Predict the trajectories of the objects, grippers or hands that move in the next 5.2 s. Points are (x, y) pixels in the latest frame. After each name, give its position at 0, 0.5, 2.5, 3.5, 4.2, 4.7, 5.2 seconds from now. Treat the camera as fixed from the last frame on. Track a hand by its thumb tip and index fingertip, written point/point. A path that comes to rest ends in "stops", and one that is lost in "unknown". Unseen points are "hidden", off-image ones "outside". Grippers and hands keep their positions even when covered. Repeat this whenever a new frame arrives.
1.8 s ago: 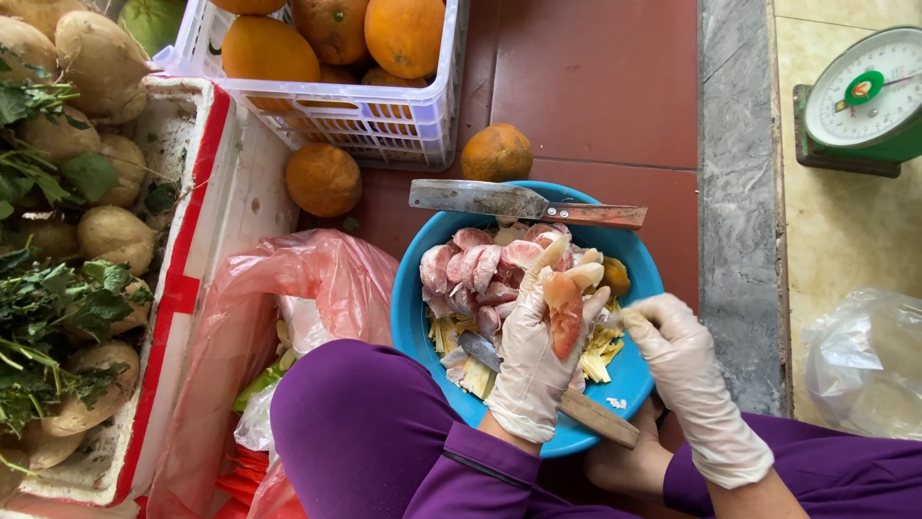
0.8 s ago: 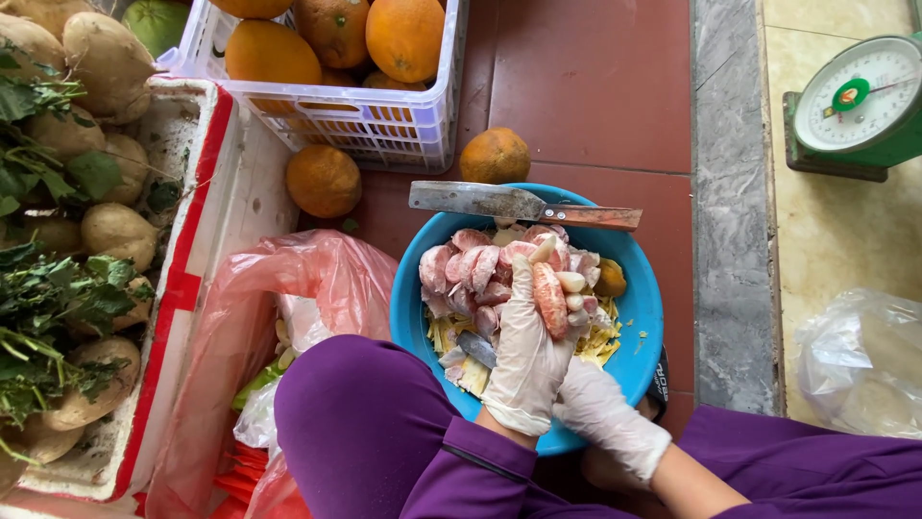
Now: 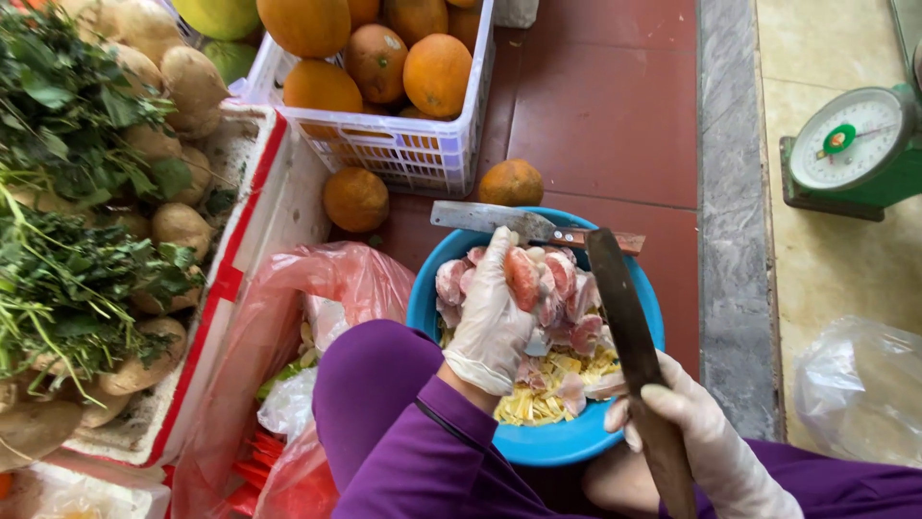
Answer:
dark-bladed knife with plain wooden handle: (643, 372) (599, 357) outside outside (859, 334) outside outside
peeled orange-pink pomelo segment: (520, 278) (537, 271) hidden (555, 312) hidden hidden (622, 318)
left hand: (504, 231)/(509, 262) (516, 233)/(558, 253) unknown
right hand: (650, 392)/(618, 363) (621, 420)/(615, 356) outside (877, 390)/(844, 341) (882, 241)/(855, 207) (864, 230)/(839, 202) outside

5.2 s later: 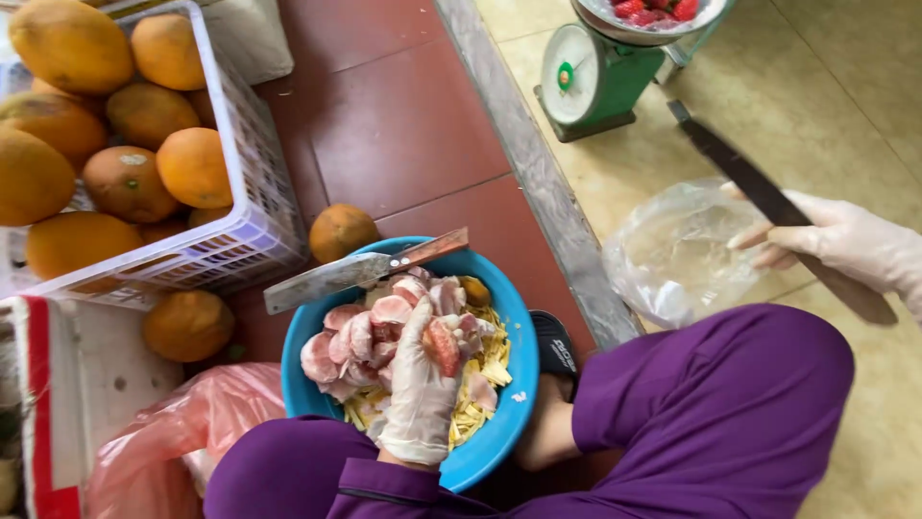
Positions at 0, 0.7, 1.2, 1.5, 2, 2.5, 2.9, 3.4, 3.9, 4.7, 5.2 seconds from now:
dark-bladed knife with plain wooden handle: (785, 216) (468, 390) (469, 380) (448, 376) (482, 366) (520, 355) (494, 390) (476, 384) (447, 362) (496, 335) (519, 366)
peeled orange-pink pomelo segment: (442, 346) (409, 335) (407, 333) (414, 338) (431, 347) (422, 341) (389, 328) (394, 325) (402, 324) (431, 353) (400, 338)
left hand: (426, 307)/(443, 291) (377, 314)/(395, 306) (382, 325)/(399, 315) (391, 305)/(407, 293) (408, 298)/(424, 282) (387, 298)/(414, 279) (357, 300)/(381, 291) (371, 305)/(394, 275) (383, 303)/(410, 275) (417, 309)/(448, 285) (364, 296)/(400, 263)
right hand: (771, 239)/(738, 206) (472, 428)/(451, 339) (475, 414)/(446, 338) (461, 414)/(434, 343) (481, 359)/(449, 338) (504, 350)/(479, 304) (499, 427)/(482, 342) (482, 423)/(465, 338) (449, 403)/(430, 329) (492, 319)/(460, 317) (509, 387)/(485, 303)

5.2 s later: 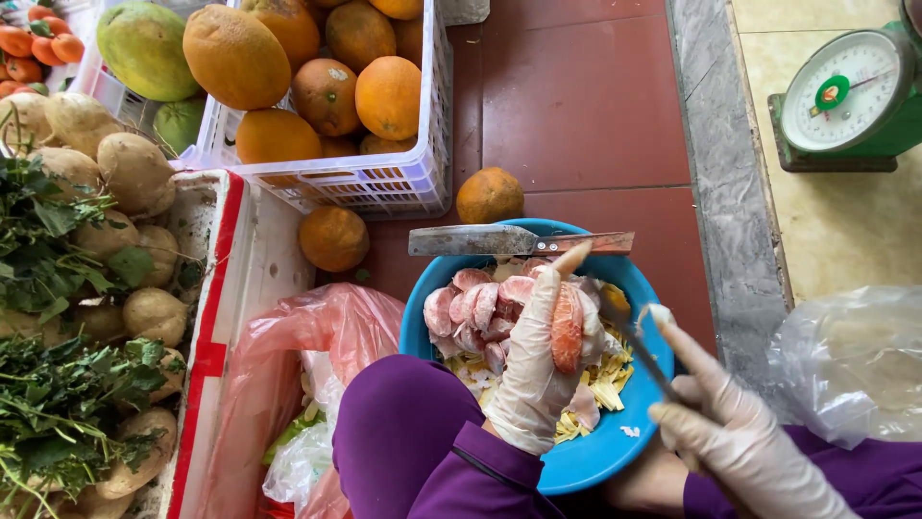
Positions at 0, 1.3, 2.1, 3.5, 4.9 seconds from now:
dark-bladed knife with plain wooden handle: (677, 404) (596, 377) (642, 376) (613, 365) (619, 354)
peeled orange-pink pomelo segment: (566, 327) (566, 303) (582, 343) (585, 362) (589, 361)
left hand: (547, 272)/(589, 252) (553, 290)/(588, 277) (571, 288)/(611, 281) (587, 296)/(636, 301) (600, 318)/(626, 299)
right hand: (657, 421)/(656, 323) (585, 415)/(597, 321) (631, 375)/(602, 325) (616, 411)/(610, 339) (614, 406)/(612, 324)

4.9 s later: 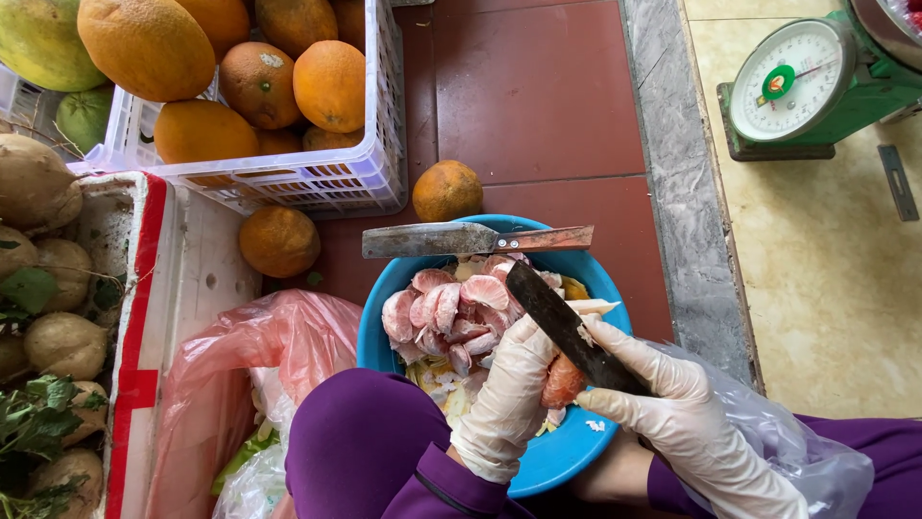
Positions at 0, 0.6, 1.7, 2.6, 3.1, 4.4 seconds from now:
dark-bladed knife with plain wooden handle: (595, 360) (602, 361) (561, 440) (533, 405) stops
peeled orange-pink pomelo segment: (565, 375) (572, 375) (545, 346) (578, 333) (661, 316) outside
clear plastic bag: (771, 437) (771, 437) (771, 437) (771, 437) (771, 437) (882, 297)
left hand: (575, 329)/(602, 306) (578, 327)/(601, 317) (532, 305)/(561, 291) (497, 281)/(504, 265) (597, 357)/(586, 300) (774, 238)/(792, 243)
right hand: (591, 416)/(587, 329) (595, 396)/(596, 331) (552, 396)/(562, 392) (589, 332)/(579, 297) (677, 320)/(663, 275) outside

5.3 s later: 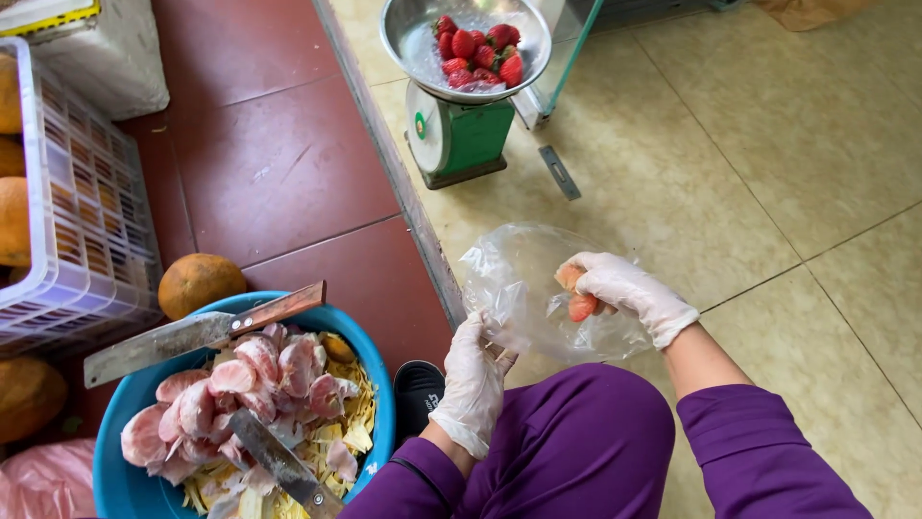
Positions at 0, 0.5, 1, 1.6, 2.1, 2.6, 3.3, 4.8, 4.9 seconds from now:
dark-bladed knife with plain wooden handle: (310, 490) (310, 490) (310, 490) (305, 482) (313, 454) (344, 410) (314, 441) (252, 505) (259, 494)
peeled orange-pink pomelo segment: (578, 293) (570, 298) (594, 306) stops
pale pink piece of pomelo membrane: hidden hidden hidden hidden hidden hidden hidden (186, 443) (224, 433)
left hand: (483, 314)/(485, 316) (459, 333)/(469, 338) (250, 372)/(276, 377) (25, 464)/(32, 446) (134, 398)/(145, 378) (261, 380)/(245, 361) (218, 414)/(226, 406) (64, 497)/(122, 453) (123, 478)/(164, 449)
right hand: (580, 292)/(560, 272) (583, 280)/(576, 259) (568, 267)/(561, 274) outside/(290, 437) (304, 471)/(290, 412) (327, 402)/(320, 363) (296, 418)/(297, 392) outside/(249, 453) outside/(259, 446)

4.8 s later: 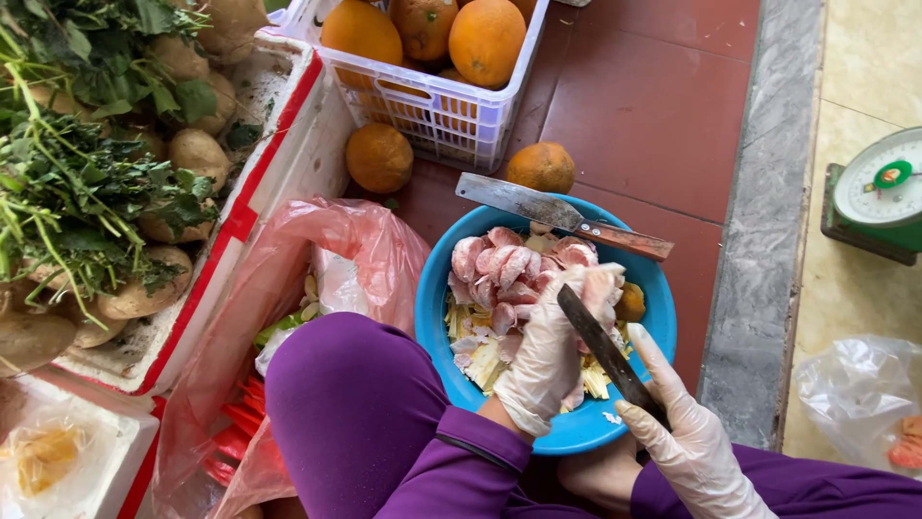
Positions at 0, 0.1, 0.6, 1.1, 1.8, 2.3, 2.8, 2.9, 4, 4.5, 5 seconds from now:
dark-bladed knife with plain wooden handle: (625, 378) (627, 372) (661, 390) (664, 393) (687, 382) (732, 409) (765, 467) (745, 475) (582, 345) (616, 353) (608, 371)
pale pink piece of pomelo membrane: (598, 293) (598, 302) (508, 328) (453, 299) (451, 314) stops
pink pomelo segment with stringy membrane: (575, 255) (575, 255) (575, 255) (575, 255) (571, 254) (594, 271) (612, 282) (609, 280) (582, 287) (586, 308) (580, 302)
left hand: (590, 279)/(617, 275) (577, 288)/(608, 289) (500, 306)/(498, 303) (472, 300)/(454, 286) (582, 238)/(559, 229) (604, 278)/(612, 232) (617, 308)/(634, 242) (614, 307)/(629, 241) (563, 260)/(576, 261) (573, 263)/(582, 263) (569, 264)/(586, 258)
right hand: (620, 417)/(639, 337) (626, 411)/(642, 336) (661, 368)/(650, 338) (660, 358)/(646, 335) (682, 357)/(667, 335) (732, 394)/(715, 339) (748, 456)/(740, 368) (726, 462)/(725, 369) (571, 378)/(594, 301) (630, 357)/(611, 314) (602, 406)/(622, 319)

